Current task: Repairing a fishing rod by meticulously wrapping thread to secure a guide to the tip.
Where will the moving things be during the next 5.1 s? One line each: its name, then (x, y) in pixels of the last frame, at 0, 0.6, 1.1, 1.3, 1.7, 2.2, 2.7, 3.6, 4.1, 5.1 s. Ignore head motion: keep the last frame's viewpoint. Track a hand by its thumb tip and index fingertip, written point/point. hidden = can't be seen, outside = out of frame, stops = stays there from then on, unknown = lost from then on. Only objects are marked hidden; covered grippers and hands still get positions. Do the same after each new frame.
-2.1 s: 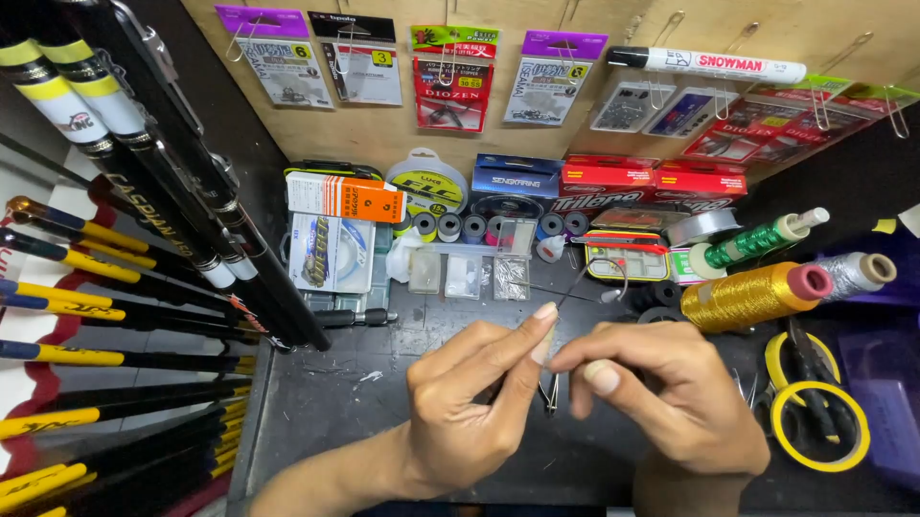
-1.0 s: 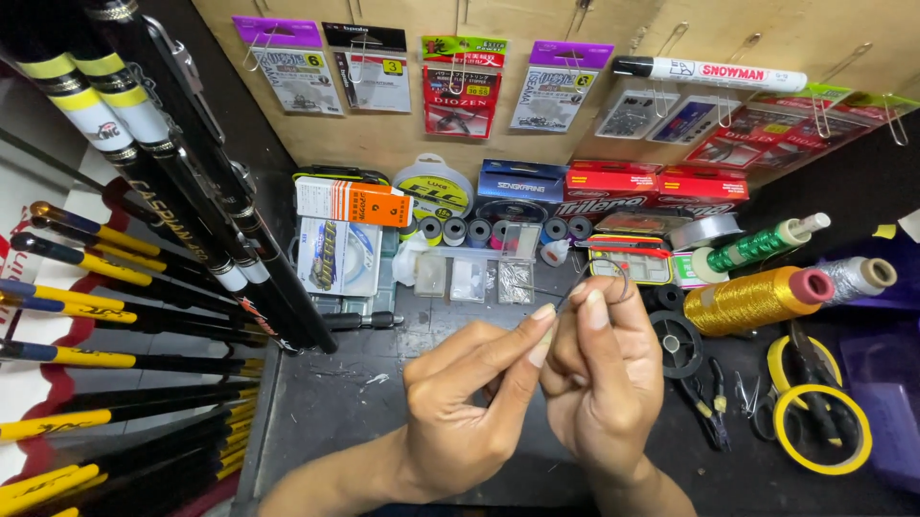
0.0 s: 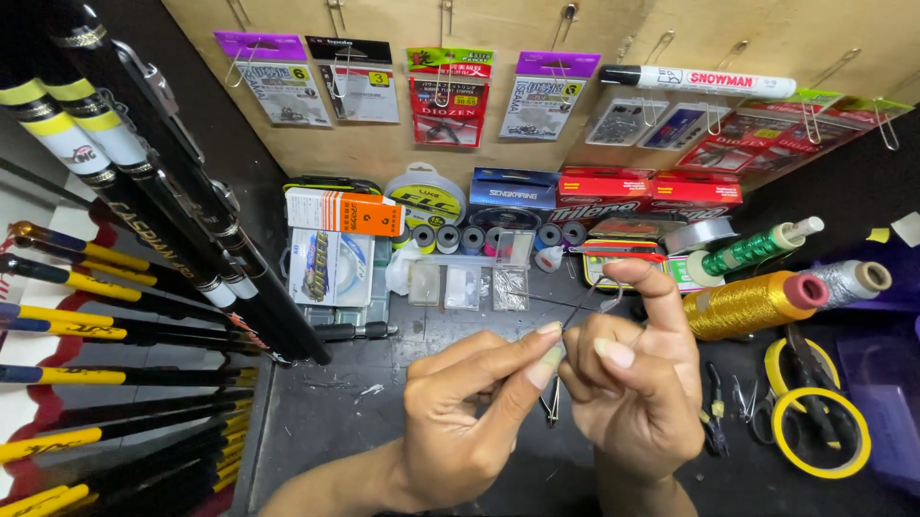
thin black fishing rod tip section: (562, 326) (557, 329) (557, 333) (556, 339) (553, 344) (556, 347) (560, 346) (550, 340) (554, 341) (558, 328)
left hand: (547, 366)/(552, 332) (538, 371)/(549, 333) (536, 375)/(549, 334) (538, 379)/(554, 332) (553, 379)/(539, 368) (547, 381)/(544, 373) (542, 381)/(549, 373) (547, 375)/(530, 365) (544, 375)/(541, 371) (541, 367)/(546, 333)
right hand: (616, 352)/(607, 270) (615, 351)/(616, 270) (611, 347)/(615, 265) (610, 346)/(613, 258) (610, 345)/(611, 254) (607, 343)/(609, 256) (606, 343)/(608, 255) (592, 355)/(566, 339) (595, 351)/(570, 311) (582, 329)/(587, 342)

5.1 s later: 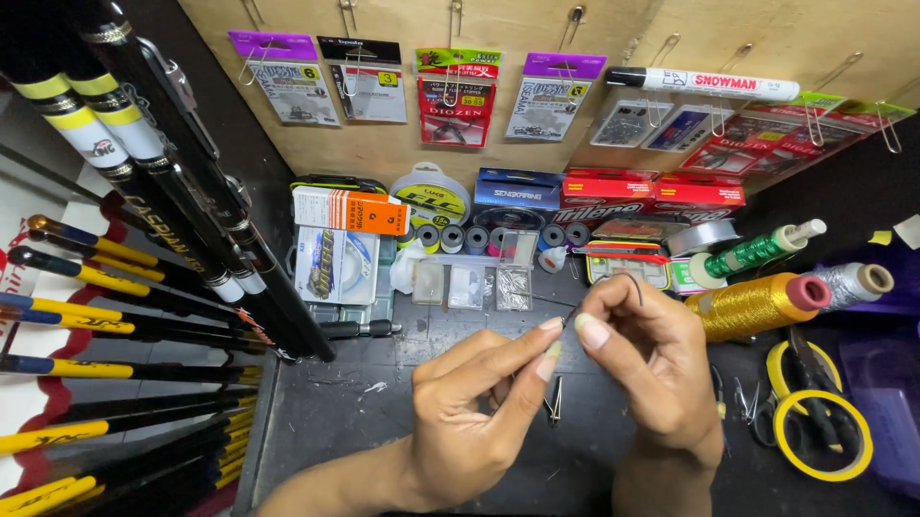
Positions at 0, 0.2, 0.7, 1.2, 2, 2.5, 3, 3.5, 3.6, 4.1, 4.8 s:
thin black fishing rod tip section: (563, 322) (566, 322) (565, 316) (564, 322) (558, 319) (561, 319) (560, 325) (553, 337) stops
left hand: (547, 360)/(552, 326) (548, 358)/(555, 323) (548, 353)/(554, 323) (548, 360)/(556, 329) (540, 360)/(546, 329) (545, 356)/(551, 323) (537, 366)/(552, 327) (555, 378)/(544, 337) (554, 372)/(540, 357) (547, 374)/(547, 358) (545, 372)/(556, 368)
right hand: (587, 324)/(592, 337) (628, 303)/(590, 249) (638, 337)/(632, 356) (614, 237)/(612, 252) (563, 338)/(535, 326) (600, 342)/(594, 341) (601, 342)/(606, 335) stops

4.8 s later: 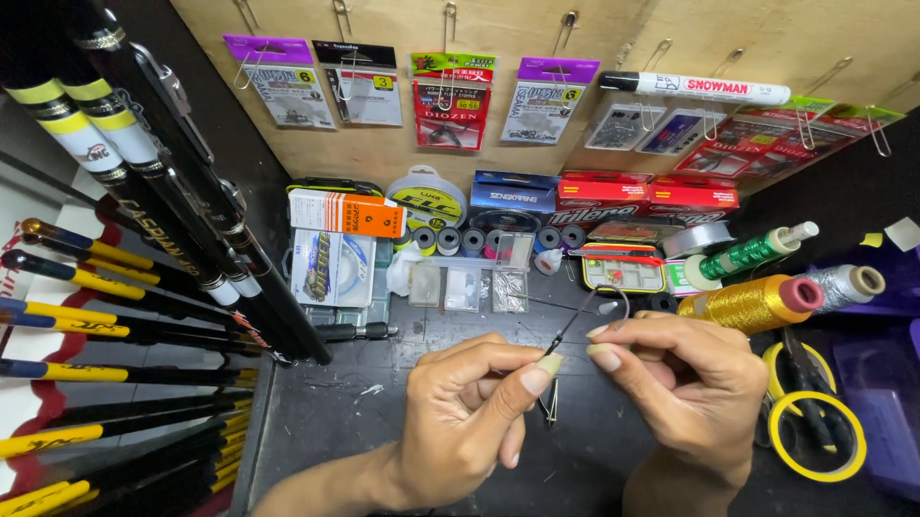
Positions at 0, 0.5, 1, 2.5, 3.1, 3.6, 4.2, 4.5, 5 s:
thin black fishing rod tip section: (555, 342) (555, 342) (558, 344) (559, 340) (562, 324) stops
left hand: (541, 375)/(552, 371) (552, 379)/(559, 361) (547, 381)/(546, 374) (553, 371)/(547, 326) (539, 363)/(550, 329) (542, 361)/(553, 331) (542, 361)/(550, 330) (545, 363)/(552, 328) (538, 360)/(546, 324)
right hand: (594, 346)/(604, 339) (591, 350)/(596, 337) (589, 350)/(599, 336) (584, 343)/(590, 332) (583, 350)/(582, 333) (597, 344)/(558, 326) (574, 350)/(552, 318) (570, 343)/(557, 341) (594, 416)/(521, 367)

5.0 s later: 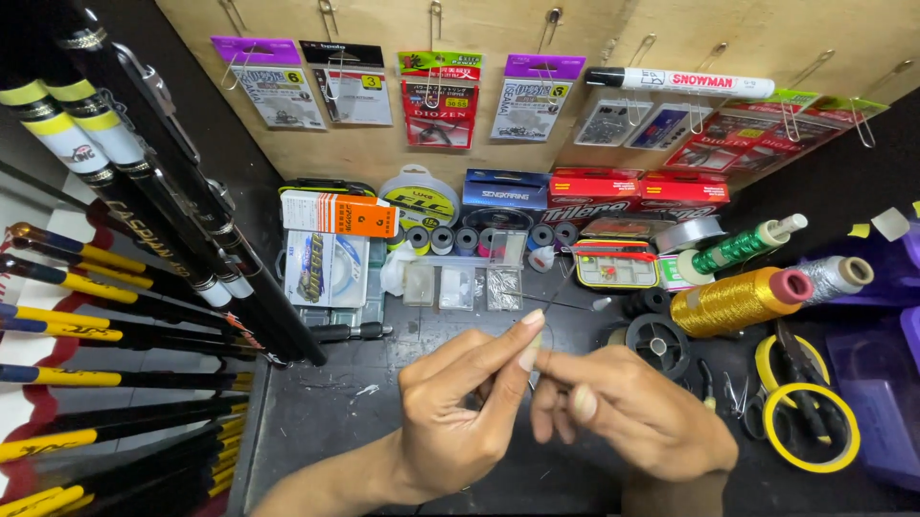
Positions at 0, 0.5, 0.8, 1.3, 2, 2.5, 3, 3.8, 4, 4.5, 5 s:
thin black fishing rod tip section: (545, 312) (546, 312) (541, 312) (538, 308) (545, 313) (543, 315) (540, 322) (539, 316) (538, 309) (532, 319) (524, 328)
left hand: (525, 352)/(532, 316) (527, 355)/(533, 319) (522, 355)/(528, 319) (520, 351)/(526, 315) (527, 353)/(534, 319) (523, 354)/(535, 318) (528, 358)/(534, 317) (537, 347)/(534, 324) (526, 337)/(532, 318) (539, 350)/(534, 317) (544, 345)/(543, 333)
right hand: (580, 405)/(509, 359) (566, 313)/(548, 316) (576, 303)/(554, 312) (574, 309)/(560, 306) (598, 328)/(593, 269) (594, 327)/(590, 241) (601, 326)/(595, 238) (591, 306)/(585, 229) (589, 303)/(580, 228) (580, 303)/(576, 231) (578, 325)/(559, 257)

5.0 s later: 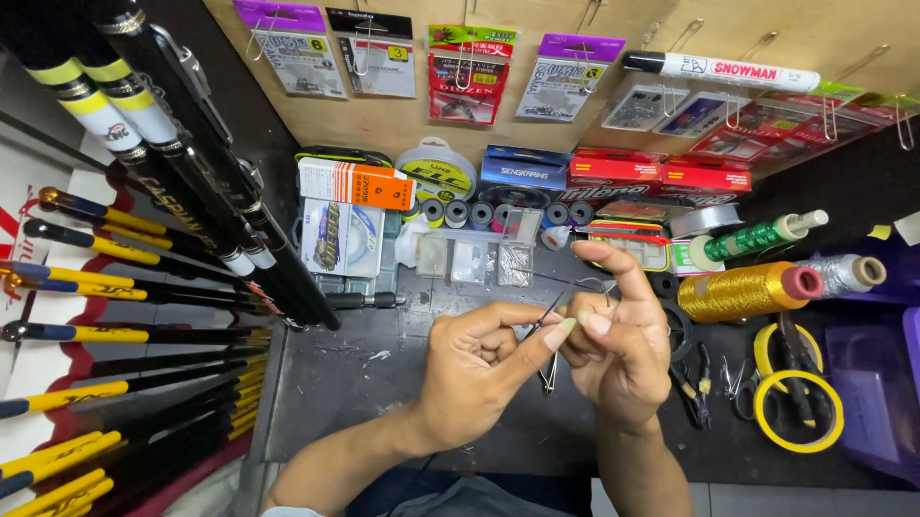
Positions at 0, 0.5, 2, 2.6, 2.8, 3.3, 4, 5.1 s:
thin black fishing rod tip section: (540, 319) (529, 338) (542, 376) (541, 380) (539, 380) (536, 380) (518, 376) (543, 402)
silver nail clipper: (549, 376) (549, 376) (598, 405) (592, 419) (590, 421) (584, 421) (565, 402) (572, 438)
left hand: (559, 337)/(558, 325) (544, 355)/(547, 352) (552, 385)/(556, 370) (551, 390)/(552, 375) (550, 388)/(551, 373) (546, 388)/(548, 374) (532, 392)/(529, 375) (566, 430)/(540, 408)
right hand: (593, 320)/(579, 249) (590, 335)/(592, 324) (589, 445)/(652, 417) (583, 462)/(646, 432) (580, 461)/(645, 437) (577, 453)/(640, 439) (550, 408)/(565, 388) (633, 413)/(626, 413)

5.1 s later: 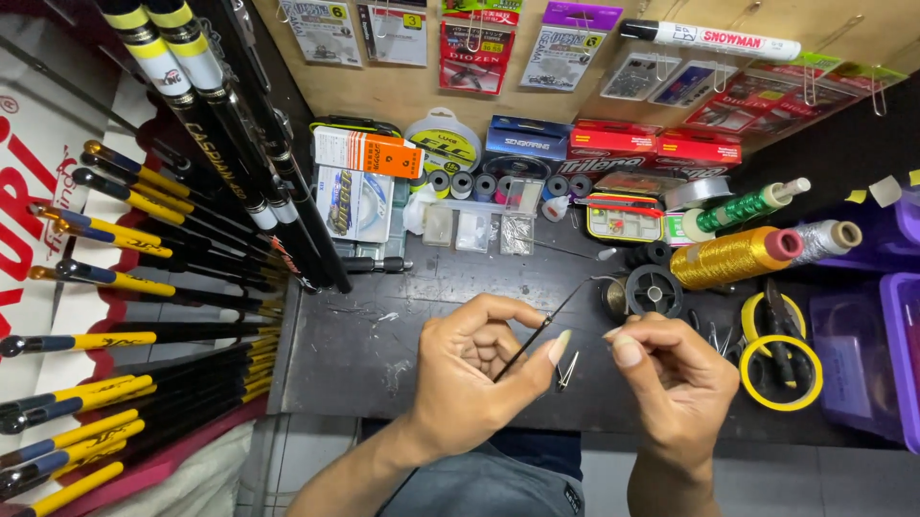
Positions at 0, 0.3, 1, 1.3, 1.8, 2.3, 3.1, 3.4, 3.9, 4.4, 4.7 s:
thin black fishing rod tip section: (543, 325) (541, 322) (551, 328) (547, 326) (556, 331) (558, 333) (567, 341) (568, 342) (573, 343) (592, 355) (587, 342)
fine wrapping thread: (597, 335) (608, 332) (615, 330) (616, 330) (614, 332) (614, 336) (610, 340) (611, 340) (606, 339) hidden hidden
left hand: (563, 347)/(541, 330) (542, 349)/(524, 348) (534, 352)/(551, 345) (551, 356)/(539, 331) (538, 354)/(555, 350) (546, 360)/(543, 363) (547, 362)/(561, 365) (562, 372)/(555, 344) (555, 374)/(565, 342) (569, 387)/(581, 356) (559, 371)/(575, 348)
right hand: (623, 341)/(617, 344) (639, 340)/(634, 343) (645, 335)/(642, 338) (644, 335)/(641, 338) (640, 336)/(639, 342) (637, 336)/(634, 339) (632, 341)/(629, 344) (631, 341)/(628, 344) (631, 341)/(626, 341) (665, 314)/(643, 332) (627, 380)/(610, 380)

